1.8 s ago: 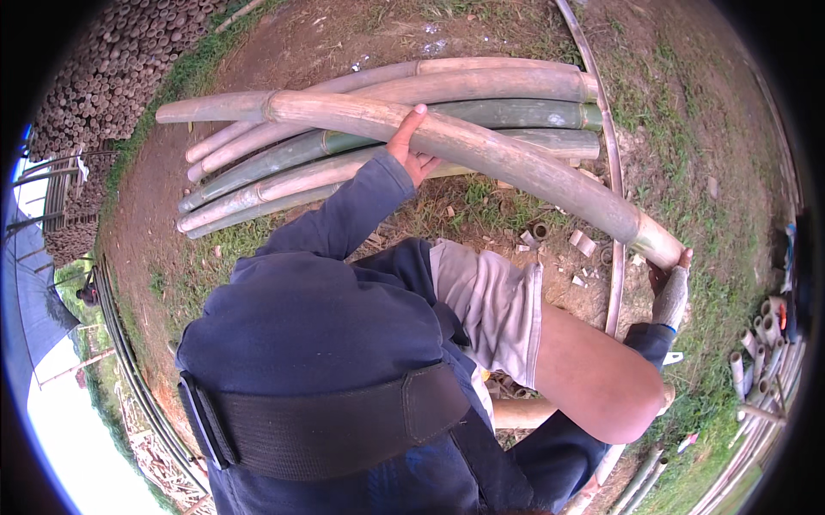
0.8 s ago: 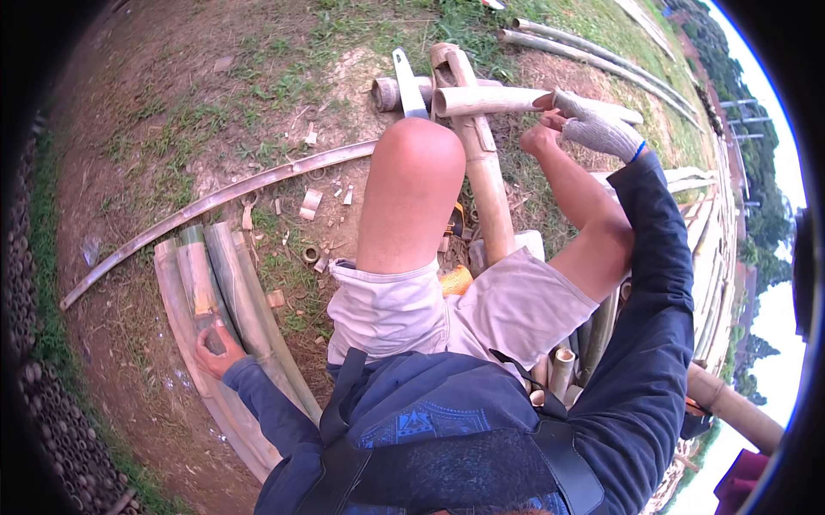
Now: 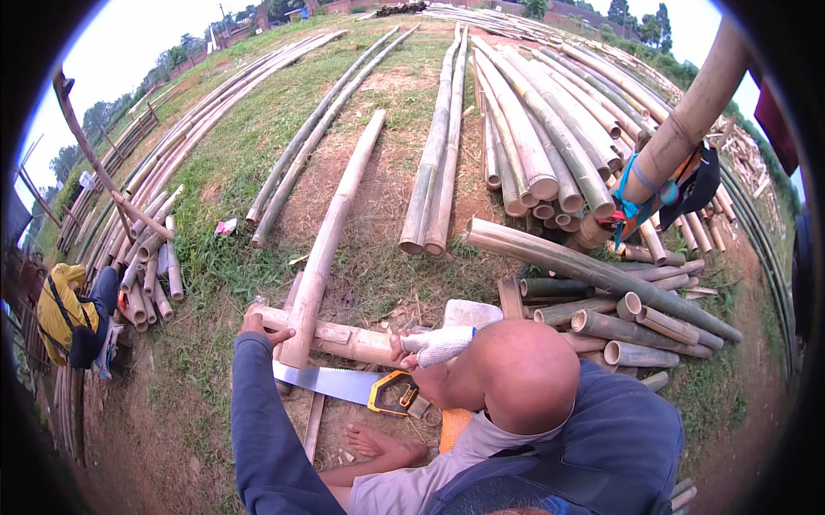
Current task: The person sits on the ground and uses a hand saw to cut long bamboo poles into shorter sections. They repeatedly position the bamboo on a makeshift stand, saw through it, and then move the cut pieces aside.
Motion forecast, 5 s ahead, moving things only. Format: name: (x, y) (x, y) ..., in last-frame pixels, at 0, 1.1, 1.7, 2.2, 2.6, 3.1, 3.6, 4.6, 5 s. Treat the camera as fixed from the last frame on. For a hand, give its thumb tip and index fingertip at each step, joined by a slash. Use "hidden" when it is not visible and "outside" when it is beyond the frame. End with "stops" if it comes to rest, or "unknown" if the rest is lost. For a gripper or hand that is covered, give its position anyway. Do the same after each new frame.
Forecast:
long green bamboo pole: (433, 142) (433, 142) (433, 142) (433, 142) (433, 142) (433, 142) (433, 142) (425, 137) (387, 142)
pale tan bamboo pole: (333, 229) (368, 236) (455, 153) (531, 158) (565, 130) (579, 111) stops
left hand: (293, 336)/(255, 314) (382, 434)/(340, 423) (427, 251)/(380, 194) (524, 286)/(524, 206) (520, 273)/(514, 226) (453, 255)/(439, 224) (419, 249)/(388, 238) (431, 228)/(422, 236) (357, 278)/(332, 265)
right hand: (409, 362)/(398, 356) (362, 334)/(352, 338) (479, 125)/(445, 141) (557, 215)/(507, 212) (573, 150)/(566, 167) (541, 179)/(549, 157) (480, 365)/(484, 347) (476, 349)/(483, 338) (476, 347)/(482, 337)

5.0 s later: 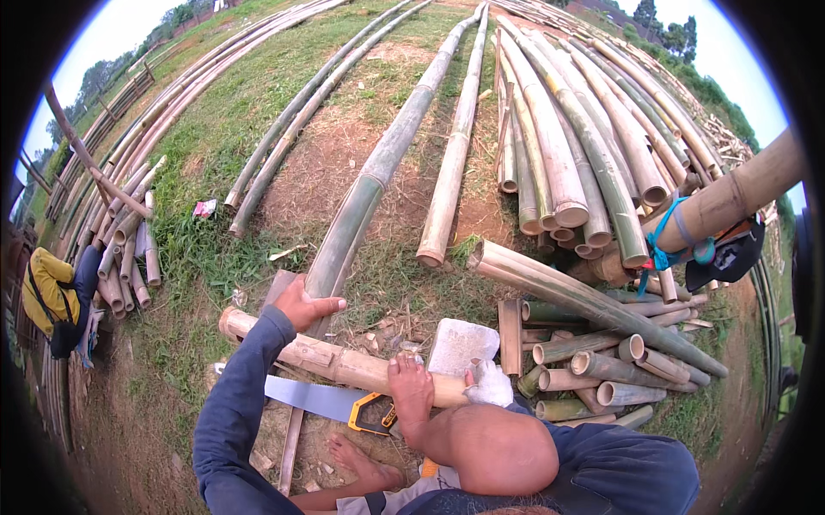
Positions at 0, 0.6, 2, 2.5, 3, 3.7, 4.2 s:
long green bamboo pole: (391, 148) (281, 299) (235, 398) (250, 439) (253, 410) (284, 291) (258, 362)
left hand: (341, 305)/(314, 279) (275, 449)/(253, 409) (285, 427)/(262, 394) (299, 424)/(270, 396) (294, 426)/(268, 397) (281, 421)/(259, 391) (277, 414)/(254, 388)
right hand: (468, 374)/(475, 362) (475, 367)/(478, 358) (411, 370)/(405, 358) (675, 305)/(665, 242) (389, 450)/(376, 428) (393, 434)/(379, 416) (413, 438)/(395, 426)

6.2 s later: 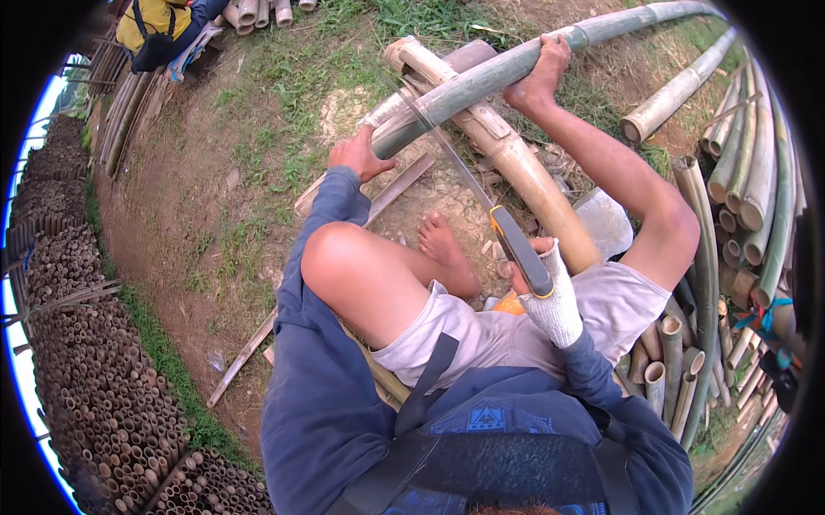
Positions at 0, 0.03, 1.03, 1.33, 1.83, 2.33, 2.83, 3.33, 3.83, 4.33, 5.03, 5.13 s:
hand saw with yellow and black handle: (474, 191) (479, 196) (415, 108) (492, 217) (485, 204) (432, 134) (396, 92) (449, 156) (496, 236) (496, 231) (492, 225) (470, 187)
long green bamboo pole: (528, 58) (527, 58) (500, 66) (510, 63) (488, 73) (486, 74) (502, 64) (530, 54) (536, 49) (534, 52) stops
right hand: (507, 271)/(518, 249) (515, 279)/(525, 258) (442, 170)/(447, 141) (532, 311)/(537, 283) (513, 287)/(519, 250) (455, 202)/(459, 164) (429, 142)/(435, 116) (488, 227)/(490, 191) (535, 313)/(541, 280) (536, 312)/(541, 279) (533, 308)/(538, 274) (516, 264)/(517, 226)

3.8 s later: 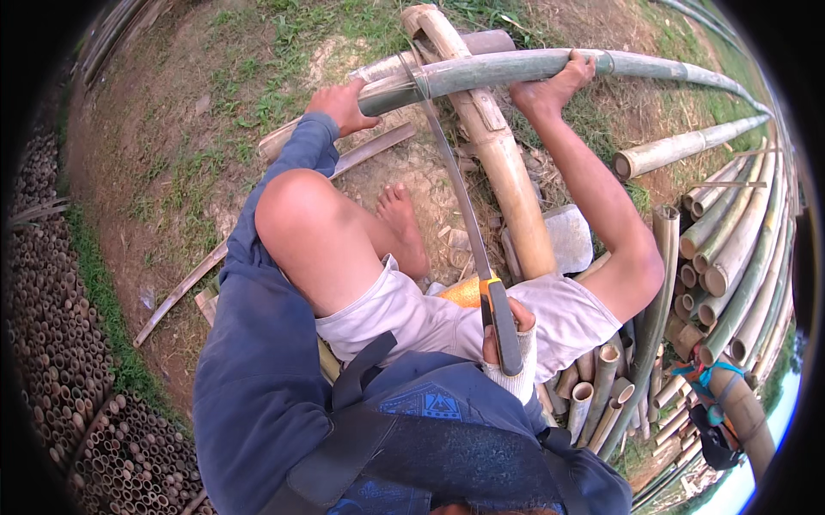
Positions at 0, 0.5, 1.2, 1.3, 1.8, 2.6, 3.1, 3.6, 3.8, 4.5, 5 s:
hand saw with yellow and black handle: (473, 238) (468, 230) (469, 234) (458, 185) (474, 239) (431, 125) (425, 109) (471, 224) (473, 229) (449, 159) (475, 228)
long green bamboo pole: (561, 63) (557, 65) (554, 63) (553, 63) (555, 62) (550, 65) (554, 66) (488, 80) (514, 75) (471, 85) (539, 69)
left hand: (379, 121)/(362, 83) (378, 120)/(361, 81) (378, 123)/(362, 86) (379, 123)/(361, 87) (380, 122)/(363, 85) (382, 127)/(367, 89) (352, 135)/(332, 104) stops
right hand: (485, 320)/(500, 289) (486, 318)/(500, 288) (484, 314)/(499, 283) (479, 267)/(491, 230) (490, 320)/(505, 292) (442, 190)/(452, 161) (432, 160)/(452, 129) (489, 307)/(503, 276) (490, 309)/(505, 274) (468, 230)/(480, 192) (492, 311)/(501, 275)

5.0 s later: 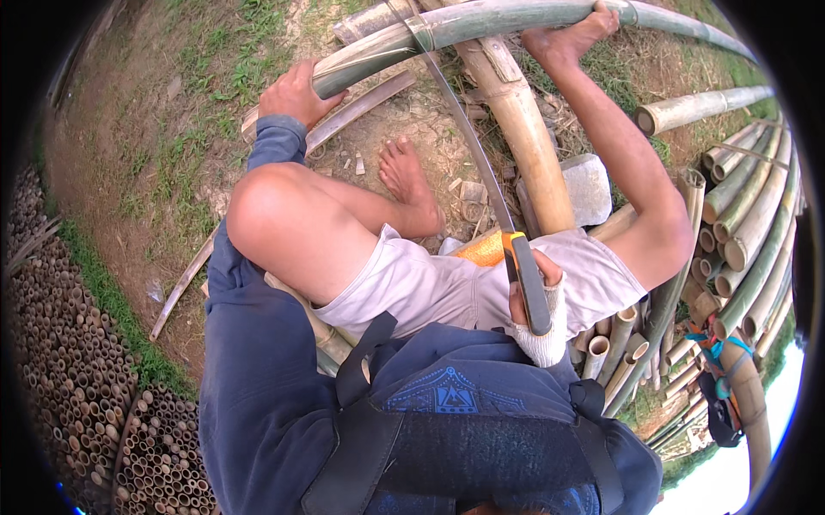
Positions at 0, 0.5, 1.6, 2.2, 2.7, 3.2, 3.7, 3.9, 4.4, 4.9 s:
hand saw with yellow and black handle: (494, 193) (474, 148) (416, 38) (419, 47) (426, 74) (473, 172) (481, 187) (460, 137) (420, 95) (429, 112)
long green bamboo pole: (554, 12) (545, 16) (464, 24) (468, 23) (469, 22) (476, 21) (488, 22) (484, 20) (640, 28) (640, 28)
short green split bamboo offcut: hidden hidden hidden hidden hidden hidden hidden hidden (298, 102) (393, 113)
left hand: (344, 90)/(316, 57) (346, 94)/(317, 56) (343, 93)/(311, 60) (341, 92)/(309, 58) (342, 95)/(308, 61) (344, 96)/(310, 60) (345, 95)/(311, 61) (344, 95)/(311, 62) (315, 125)/(287, 113) (397, 131)/(393, 110)
right hand: (514, 282)/(525, 247) (500, 228)/(510, 192) (437, 114)/(447, 79) (445, 126)/(451, 91) (452, 153)/(462, 112) (499, 252)/(510, 215) (510, 275)/(520, 241) (483, 216)/(491, 176) (443, 192)/(448, 154) (419, 168)/(427, 139)

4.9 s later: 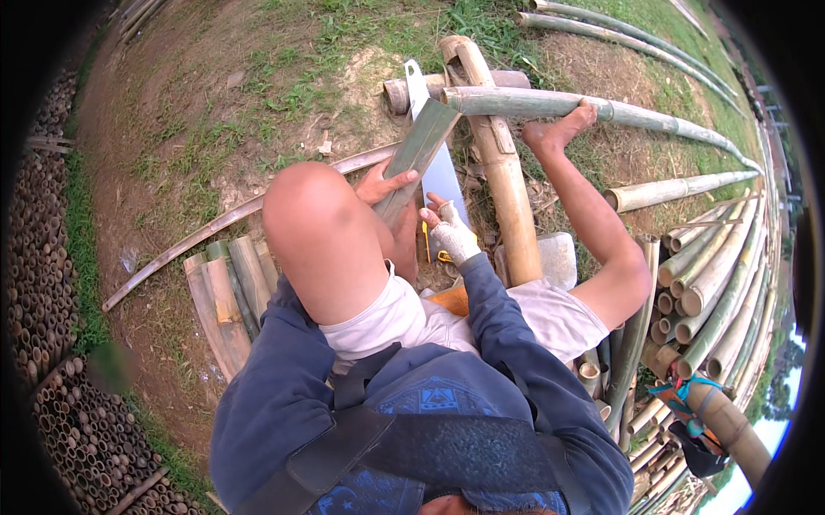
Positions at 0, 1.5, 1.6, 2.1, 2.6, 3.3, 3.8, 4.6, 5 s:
hand saw with yellow and black handle: (440, 174) (440, 174) (440, 174) (440, 174) (443, 124) (595, 186) (601, 210) (621, 134) (621, 134)
long green bamboo pole: (606, 111) (606, 111) (606, 111) (606, 111) (606, 111) (635, 114) (636, 110) (652, 128) (646, 133)
short green split bamboo offcut: (412, 161) (527, 430) hidden hidden hidden hidden hidden hidden hidden
left hand: (414, 172)/(411, 162) (334, 161)/(320, 152) (344, 178)/(331, 167) (385, 219)/(372, 212) (438, 151)/(439, 145) (482, 133)/(480, 86) (473, 132)/(474, 94) (500, 163)/(491, 121) (503, 162)/(496, 119)
right hand: (421, 212)/(430, 194) (546, 432)/(534, 438) (555, 417)/(554, 431) (515, 293)/(535, 284) (480, 177)/(494, 139) (575, 199)/(574, 185) (592, 225)/(591, 218) (622, 170)/(604, 151) (638, 147)/(615, 126)

